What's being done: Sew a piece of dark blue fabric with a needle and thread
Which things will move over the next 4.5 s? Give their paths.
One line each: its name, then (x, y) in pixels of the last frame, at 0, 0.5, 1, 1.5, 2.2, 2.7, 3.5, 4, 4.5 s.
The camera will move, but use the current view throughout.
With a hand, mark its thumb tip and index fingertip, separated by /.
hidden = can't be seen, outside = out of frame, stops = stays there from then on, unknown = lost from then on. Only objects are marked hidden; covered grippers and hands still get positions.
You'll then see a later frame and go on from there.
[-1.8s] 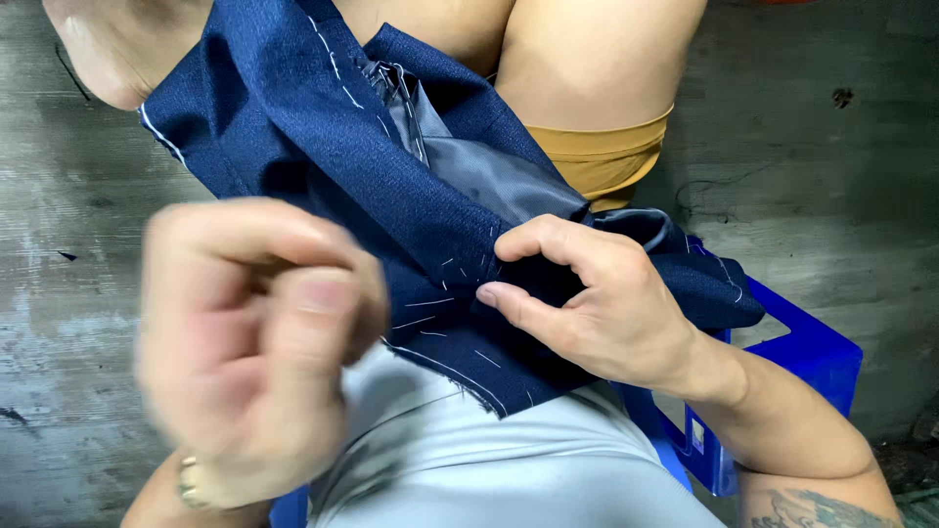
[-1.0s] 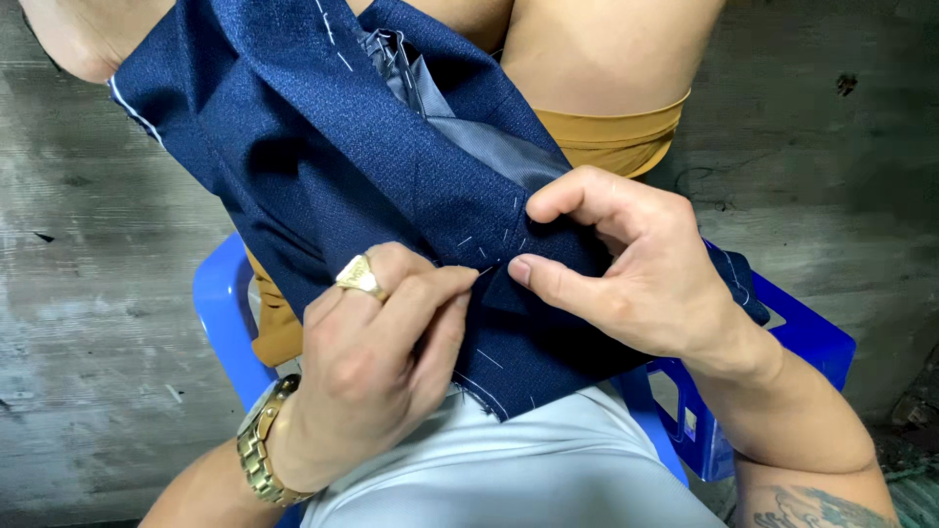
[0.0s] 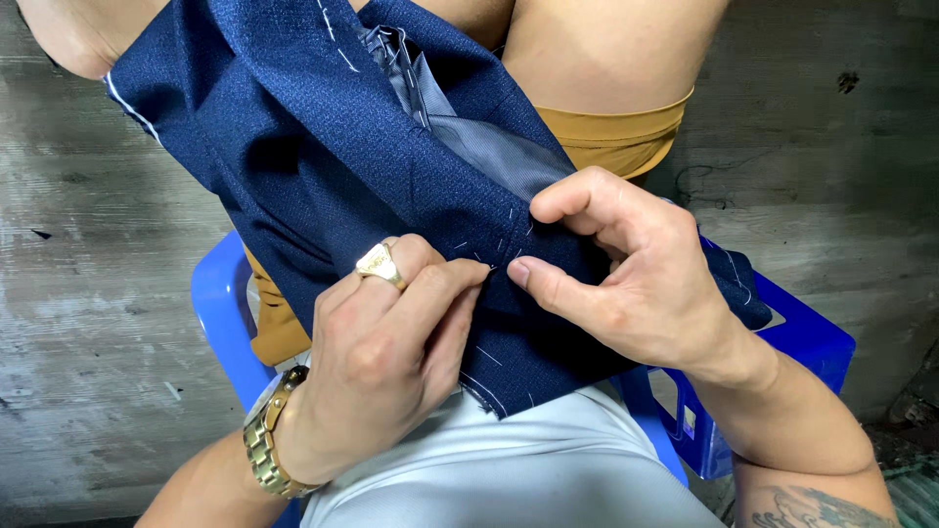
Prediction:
left hand: (474, 279)/(481, 273) (469, 276)/(482, 274) (470, 277)/(482, 273) (475, 274)/(482, 281) (481, 305)/(507, 269) (266, 339)/(257, 315) (466, 287)/(472, 282) (468, 279)/(475, 277) (467, 277)/(475, 273)
right hand: (514, 267)/(536, 227) (514, 269)/(538, 227) (514, 268)/(536, 225) (514, 274)/(536, 231) (516, 295)/(514, 234) (494, 284)/(511, 245) (521, 267)/(534, 226) (516, 265)/(534, 227) (515, 262)/(534, 229)

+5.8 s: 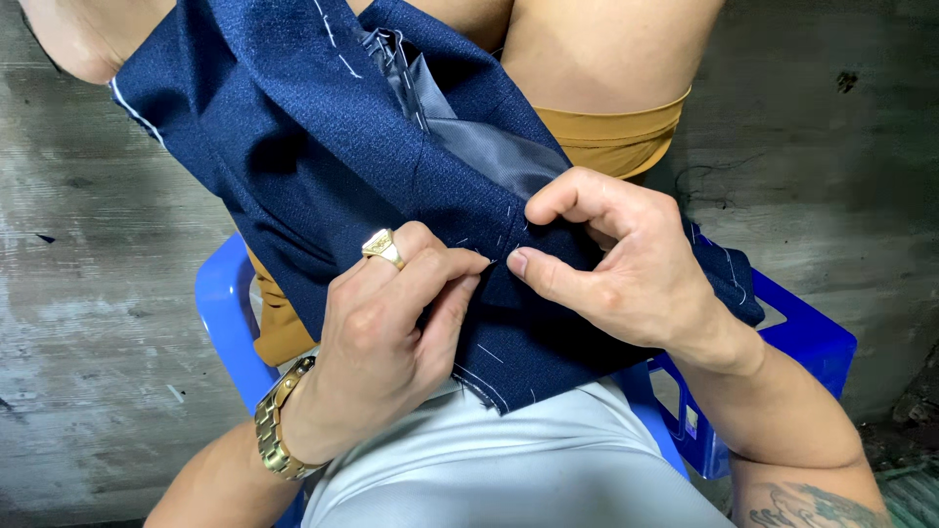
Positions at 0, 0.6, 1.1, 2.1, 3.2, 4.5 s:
dark blue fabric garment: (437, 191) (438, 193) (436, 195) (413, 228) (433, 196) (430, 196)
left hand: (471, 268)/(480, 267) (475, 267)/(484, 278) (440, 267)/(445, 278) (453, 332)/(488, 335) (452, 263)/(456, 264) (457, 263)/(461, 268)
right hand: (513, 258)/(535, 228) (512, 266)/(537, 240) (508, 287)/(518, 236) (493, 307)/(475, 257) (513, 263)/(525, 226) (509, 257)/(519, 233)

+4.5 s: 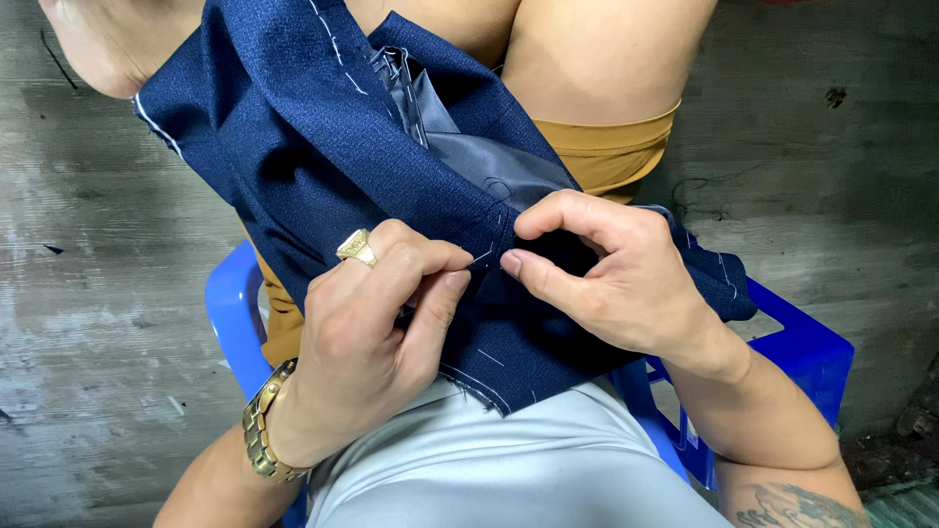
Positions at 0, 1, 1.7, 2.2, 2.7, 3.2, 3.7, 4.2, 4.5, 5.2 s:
left hand: (459, 264)/(463, 268) (459, 265)/(463, 268) (462, 267)/(466, 270) (462, 269)/(468, 269) (463, 266)/(467, 265) (464, 263)/(468, 262) (452, 257)/(453, 262) (342, 246)/(348, 261) (27, 196)/(37, 190) (462, 275)/(470, 265)
right hand: (508, 261)/(518, 237) (508, 256)/(516, 241) (508, 253)/(515, 240) (508, 247)/(514, 237) (507, 244)/(513, 233) (506, 236)/(512, 226) (515, 247)/(524, 225) (519, 236)/(522, 226) (517, 235)/(514, 221) (512, 252)/(518, 230)

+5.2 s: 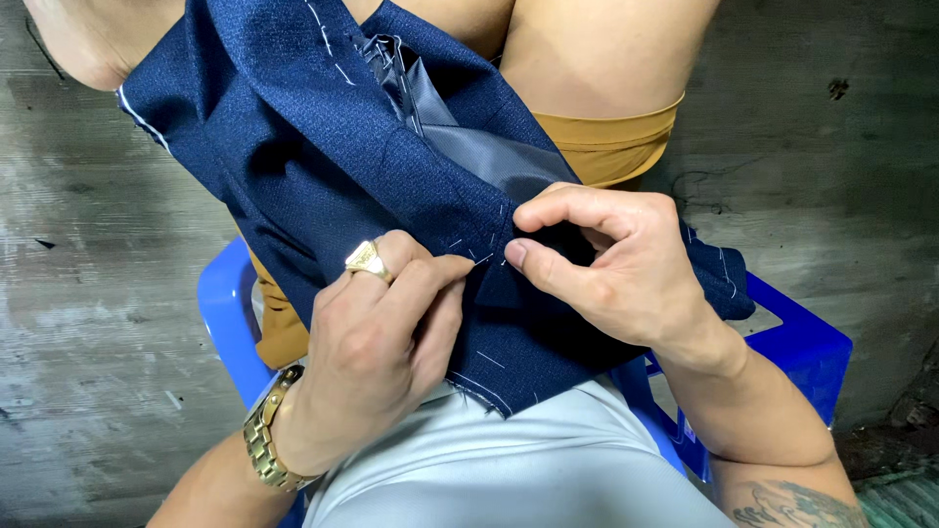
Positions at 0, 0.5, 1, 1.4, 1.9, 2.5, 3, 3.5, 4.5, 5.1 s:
left hand: (458, 274)/(466, 264) (458, 275)/(466, 269) (459, 267)/(471, 271) (468, 267)/(472, 273) (471, 278)/(490, 270) outside/(34, 324) (458, 271)/(462, 269) (463, 268)/(467, 267) (464, 266)/(475, 267) (468, 267)/(477, 268)
right hand: (509, 250)/(516, 227) (508, 255)/(517, 230) (503, 258)/(518, 240) (503, 269)/(513, 242) (496, 278)/(525, 243) (488, 269)/(501, 241) (502, 262)/(520, 229) (503, 266)/(520, 234) stops

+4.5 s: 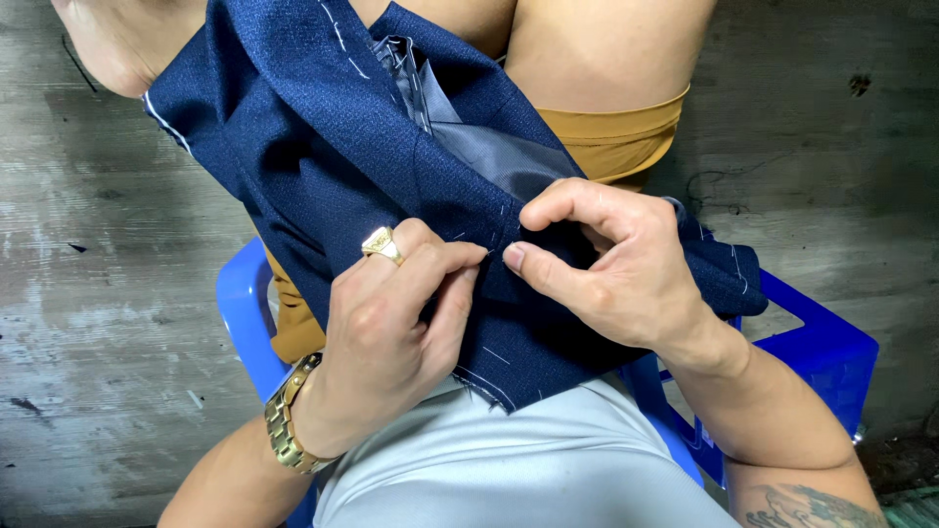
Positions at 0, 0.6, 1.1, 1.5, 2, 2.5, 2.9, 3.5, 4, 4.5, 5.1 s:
left hand: (470, 258)/(480, 258) (473, 259)/(483, 260) (452, 262)/(453, 263) (479, 270)/(490, 271) (28, 277)/(67, 254) (460, 258)/(464, 255) (469, 259)/(476, 256) (472, 258)/(479, 256) (470, 257)/(479, 259) (473, 259)/(483, 262) (448, 254)/(447, 262)
right hand: (510, 253)/(527, 230) (510, 255)/(527, 233) (510, 266)/(525, 225) (510, 273)/(521, 241) (497, 263)/(512, 244) (511, 255)/(535, 229) (511, 254)/(536, 230) (510, 251)/(531, 231) (512, 254)/(528, 227) (510, 253)/(529, 234) (511, 268)/(526, 227)

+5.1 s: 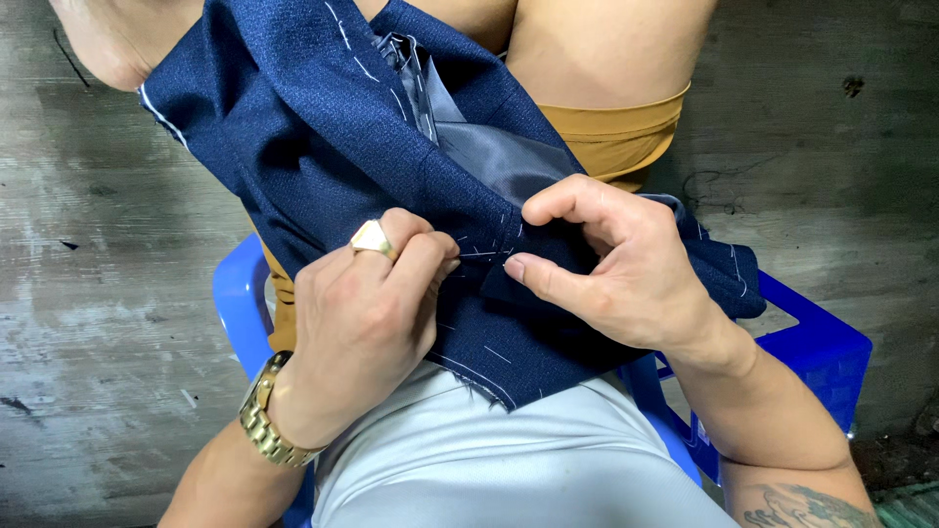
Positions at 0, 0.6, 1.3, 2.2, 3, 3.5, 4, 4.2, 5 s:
dark blue fabric garment: (440, 191) (436, 212) (443, 197) (442, 186) (440, 187) (438, 185) (438, 183) (438, 182) (433, 220)
left hand: (447, 250)/(447, 258) (471, 297)/(505, 307) (399, 226)/(415, 228) (467, 260)/(480, 244) (470, 263)/(480, 252) (470, 263)/(483, 253) (471, 258)/(482, 250) (468, 256)/(484, 251) (475, 280)/(474, 283)
right hand: (510, 265)/(526, 224) (513, 275)/(504, 244) (508, 253)/(521, 211) (511, 244)/(530, 214) (514, 251)/(536, 213) (514, 250)/(536, 216) (514, 246)/(536, 214) (515, 248)/(537, 215) (492, 268)/(500, 233)

